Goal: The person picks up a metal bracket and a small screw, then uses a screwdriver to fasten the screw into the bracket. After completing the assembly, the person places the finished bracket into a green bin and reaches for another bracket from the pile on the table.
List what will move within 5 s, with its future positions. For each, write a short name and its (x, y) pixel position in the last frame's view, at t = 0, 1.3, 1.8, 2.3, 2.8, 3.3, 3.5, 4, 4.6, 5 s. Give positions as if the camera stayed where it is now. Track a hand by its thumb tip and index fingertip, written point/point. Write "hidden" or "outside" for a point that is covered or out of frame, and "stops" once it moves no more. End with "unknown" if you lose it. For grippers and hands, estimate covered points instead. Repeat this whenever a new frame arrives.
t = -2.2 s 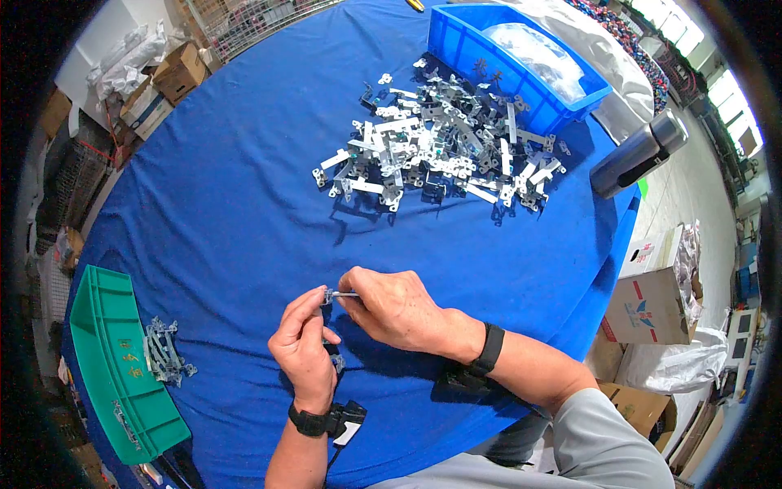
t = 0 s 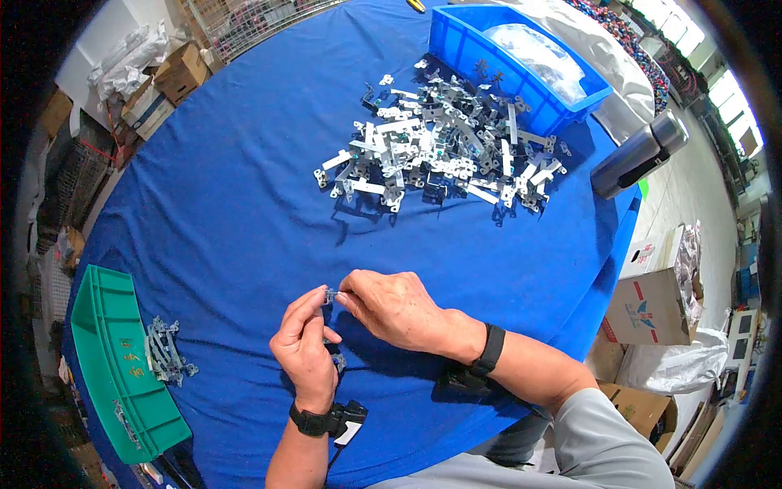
silver metal bracket: (330, 328) (332, 328) (331, 327) (331, 328) (331, 328) (337, 332) (340, 339) (321, 293) (310, 311) (198, 332)
thin metal screwdriver tool: (345, 292) (349, 296) (343, 293) (349, 295) (343, 292) (349, 285) (341, 295) (349, 267) (355, 264) (355, 236)
left hand: (317, 312)/(323, 293) (319, 311)/(325, 292) (319, 312)/(325, 291) (319, 311)/(324, 292) (318, 312)/(323, 292) (322, 308)/(310, 280) (328, 307)/(307, 273) (287, 315)/(282, 273) (306, 304)/(270, 272) (194, 329)/(174, 308)
right hand: (344, 301)/(352, 291) (341, 299)/(357, 295) (343, 302)/(356, 293) (342, 302)/(353, 292) (342, 302)/(355, 294) (345, 291)/(353, 284) (343, 304)/(346, 293) (352, 277)/(357, 269) (357, 272)/(360, 264) (358, 231)/(355, 229)

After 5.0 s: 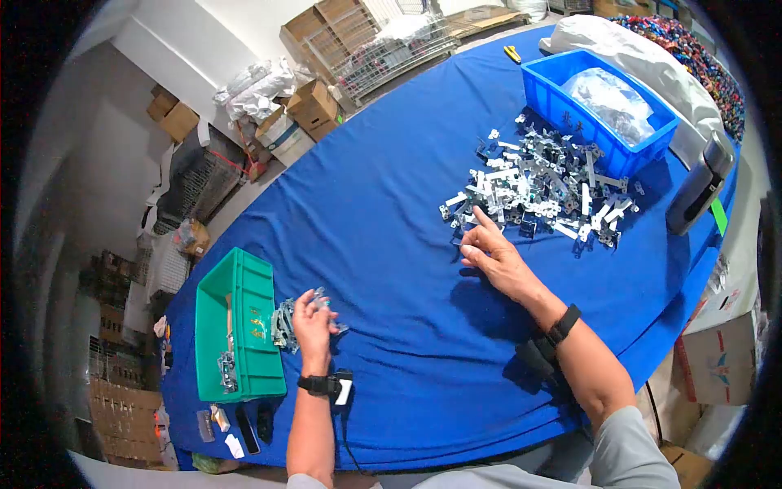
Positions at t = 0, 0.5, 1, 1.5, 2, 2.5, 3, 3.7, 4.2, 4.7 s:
silver metal bracket: (325, 314) (298, 292) stops
silver metal bracket: (466, 209) (466, 209) (466, 209) (458, 205) (463, 193) (429, 228) (427, 296) (437, 323) stops
thin metal screwdriver tool: (462, 254) (458, 246) (452, 253) (481, 259) (481, 266) (482, 264) (457, 282) (459, 288) (457, 293) (452, 296)
left hand: (326, 307)/(312, 290) (350, 303)/(337, 286) (421, 298)/(418, 281) (468, 208)/(444, 195) (474, 200)/(457, 184) (436, 237)/(428, 218) (430, 292)/(419, 265) (435, 300)/(435, 286) stops
right hand: (464, 250)/(463, 249) (464, 243)/(458, 246) (454, 255)/(454, 262) (485, 260)/(489, 261) (485, 265)/(489, 267) (483, 267)/(487, 269) (462, 285)/(467, 284) (458, 292)/(463, 288) (456, 299)/(461, 293) (454, 303)/(462, 298)

